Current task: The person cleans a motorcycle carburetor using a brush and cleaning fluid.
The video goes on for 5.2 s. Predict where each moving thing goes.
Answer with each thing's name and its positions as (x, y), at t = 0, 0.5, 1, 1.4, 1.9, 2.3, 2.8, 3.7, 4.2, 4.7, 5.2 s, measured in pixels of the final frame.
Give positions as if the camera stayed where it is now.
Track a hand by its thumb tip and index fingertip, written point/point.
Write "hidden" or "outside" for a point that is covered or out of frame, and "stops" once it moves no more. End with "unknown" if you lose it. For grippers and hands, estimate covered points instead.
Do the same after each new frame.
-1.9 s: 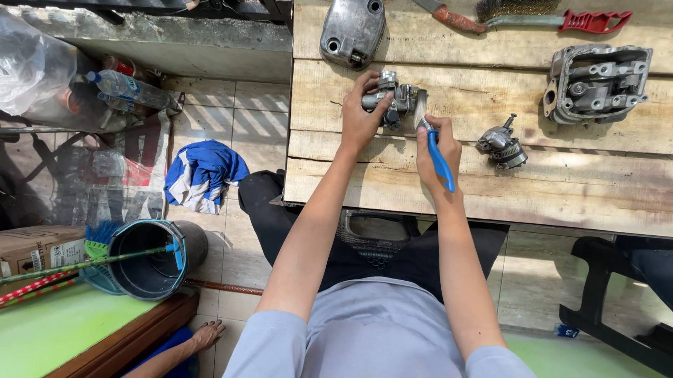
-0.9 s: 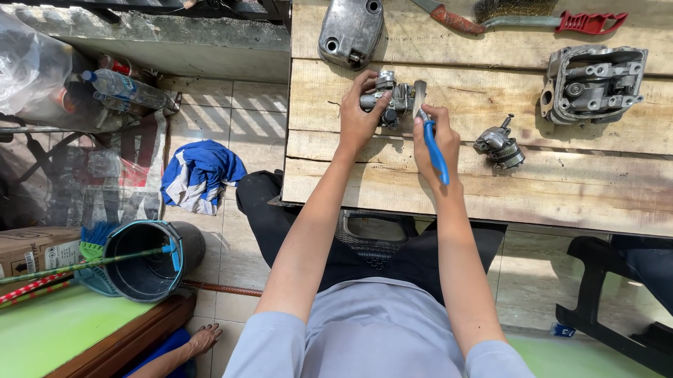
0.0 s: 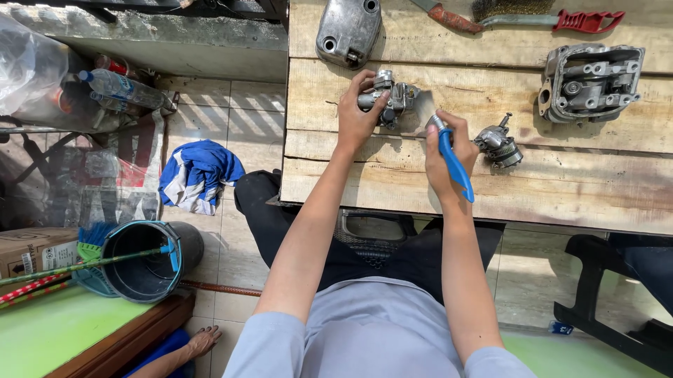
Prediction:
blue-handled paintbrush: (445, 144) (430, 140) (436, 146) (429, 132) (423, 152) (447, 143) (431, 139) (437, 121) (448, 146) (430, 130) (430, 143)
right hand: (432, 125)/(439, 114) (418, 126)/(426, 116) (423, 133)/(428, 124) (419, 118)/(423, 108) (409, 141)/(411, 136) (430, 126)/(437, 117) (418, 127)/(422, 117) (419, 115)/(423, 101) (433, 132)/(439, 129) (420, 116)/(426, 107) (419, 129)/(427, 120)

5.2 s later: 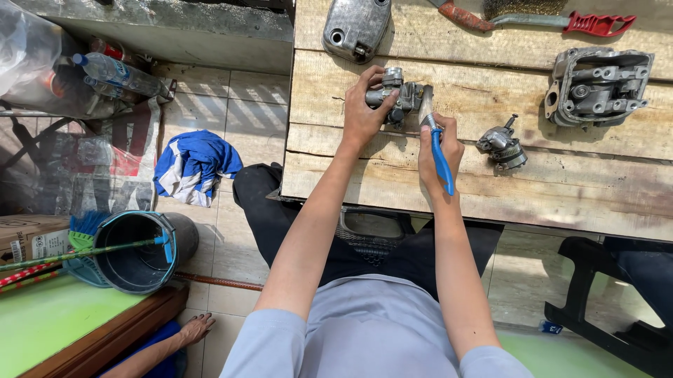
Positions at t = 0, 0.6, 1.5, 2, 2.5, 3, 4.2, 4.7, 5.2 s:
blue-handled paintbrush: (435, 141) (454, 147) (457, 147) (480, 99) (477, 103) (464, 96) (457, 90) (450, 94) (464, 105)
left hand: (402, 94)/(384, 70) (398, 89)/(382, 67) (397, 93)/(384, 69) (405, 106)/(389, 80) (403, 103)/(383, 86) stops
right hand: (426, 126)/(434, 117) (442, 127)/(449, 125) (437, 133)/(446, 126) (449, 100)/(458, 88) (448, 94)/(453, 89) (442, 82)/(448, 78) (435, 74)/(442, 71) (431, 79)/(435, 76) (438, 92)/(446, 89)

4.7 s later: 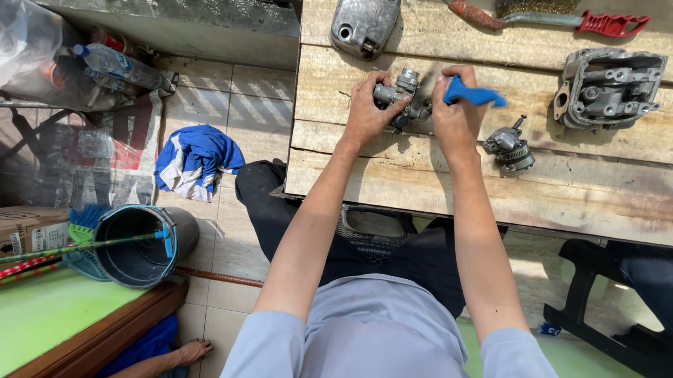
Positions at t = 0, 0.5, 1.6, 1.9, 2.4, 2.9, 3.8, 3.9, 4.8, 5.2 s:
blue-handled paintbrush: (459, 93) (474, 105) (454, 103) (472, 109) (465, 115) (466, 110) (453, 116) (455, 112) (463, 120) (473, 103)
right hand: (440, 78)/(444, 75) (447, 91)/(455, 89) (443, 82)/(441, 83) (457, 92)/(454, 86) (453, 92)/(451, 88) (459, 87)/(456, 84) (443, 94)/(439, 94) (445, 92)/(441, 92) (447, 101)/(443, 100) (463, 82)/(459, 80)

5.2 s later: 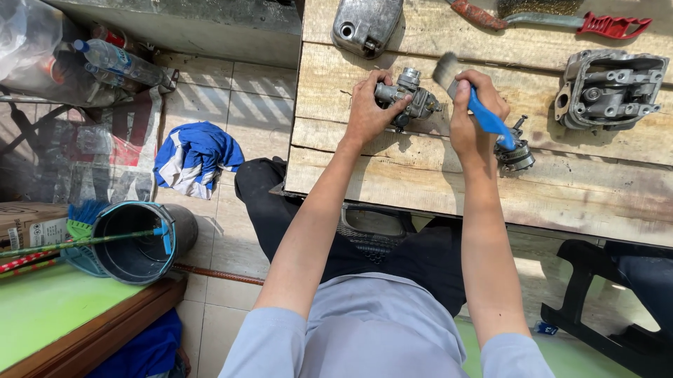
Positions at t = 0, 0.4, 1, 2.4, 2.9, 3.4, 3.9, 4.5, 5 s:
blue-handled paintbrush: (474, 102) (457, 103) (459, 105) (481, 116) (477, 117) (478, 105) (469, 88) (473, 89) (465, 115)
large silver carburetor: (406, 98) (404, 99) (405, 99) (397, 91) stops
left hand: (412, 103)/(391, 84) (413, 102)/(391, 82) (412, 101)/(389, 85) (378, 67)/(376, 85) (381, 70)/(380, 82) (380, 71)/(373, 90) stops
right hand: (464, 80)/(460, 79) (446, 80)/(442, 80) (445, 85)/(441, 84) (459, 100)/(477, 85) (456, 98)/(468, 86) (460, 84)/(466, 80) (451, 71)/(452, 62) (445, 74)/(444, 72) (444, 98)/(445, 91)

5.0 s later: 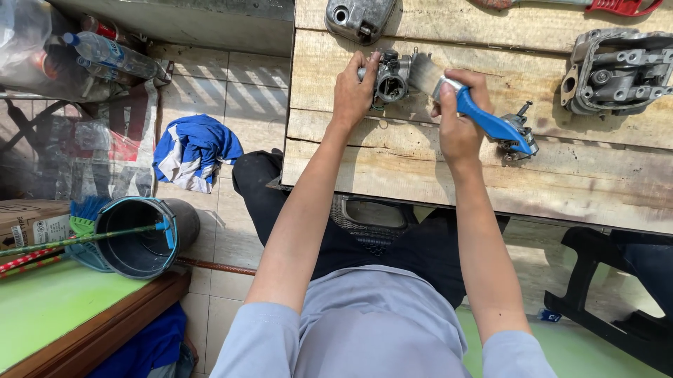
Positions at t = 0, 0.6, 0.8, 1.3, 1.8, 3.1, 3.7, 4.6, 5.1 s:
blue-handled paintbrush: (467, 103) (450, 101) (434, 123) (427, 122) (427, 131) (457, 94) (475, 80) (479, 74) (476, 91)
right hand: (445, 86)/(446, 78) (430, 82)/(430, 77) (417, 110)/(421, 104) (413, 108)/(418, 102) (414, 118)/(418, 110) (435, 85)/(441, 75) (451, 65)/(457, 61) (460, 60)/(462, 63) (459, 77)/(461, 77)

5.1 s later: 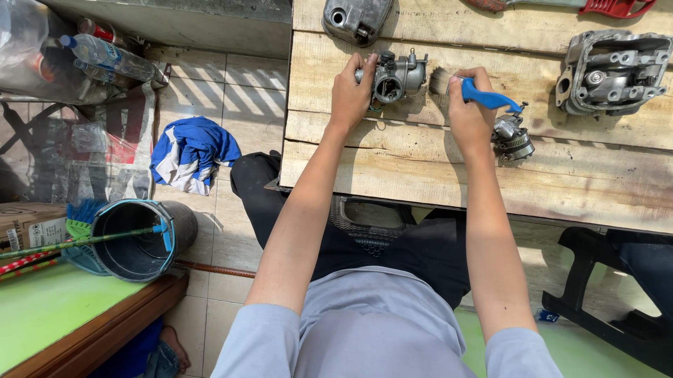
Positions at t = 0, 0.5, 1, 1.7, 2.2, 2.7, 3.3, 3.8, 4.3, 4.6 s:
blue-handled paintbrush: (472, 92) (427, 114) (412, 119) (432, 131) (435, 128) (453, 100) (447, 91) (447, 92) (452, 87) (454, 89)
large silver carburetor: (395, 78) (395, 80) (397, 79) (395, 81) (395, 78) (397, 79) (400, 83) (401, 88) (403, 89) (405, 92)
left hand: (374, 57)/(364, 78) (376, 58)/(367, 77) (376, 59)/(368, 78) (377, 59)/(368, 78) (376, 59)/(368, 76) (375, 58)/(371, 75) (372, 60)/(382, 68) (388, 53)/(403, 39) (384, 68)/(401, 60) (392, 74)/(401, 66)
right hand: (455, 79)/(457, 79) (414, 98)/(415, 92) (400, 101)/(396, 96) (418, 124)/(408, 125) (424, 114)/(415, 113) (436, 89)/(434, 87) (412, 88)/(422, 61) (412, 88)/(421, 62) (418, 84)/(420, 67) (418, 89)/(424, 69)

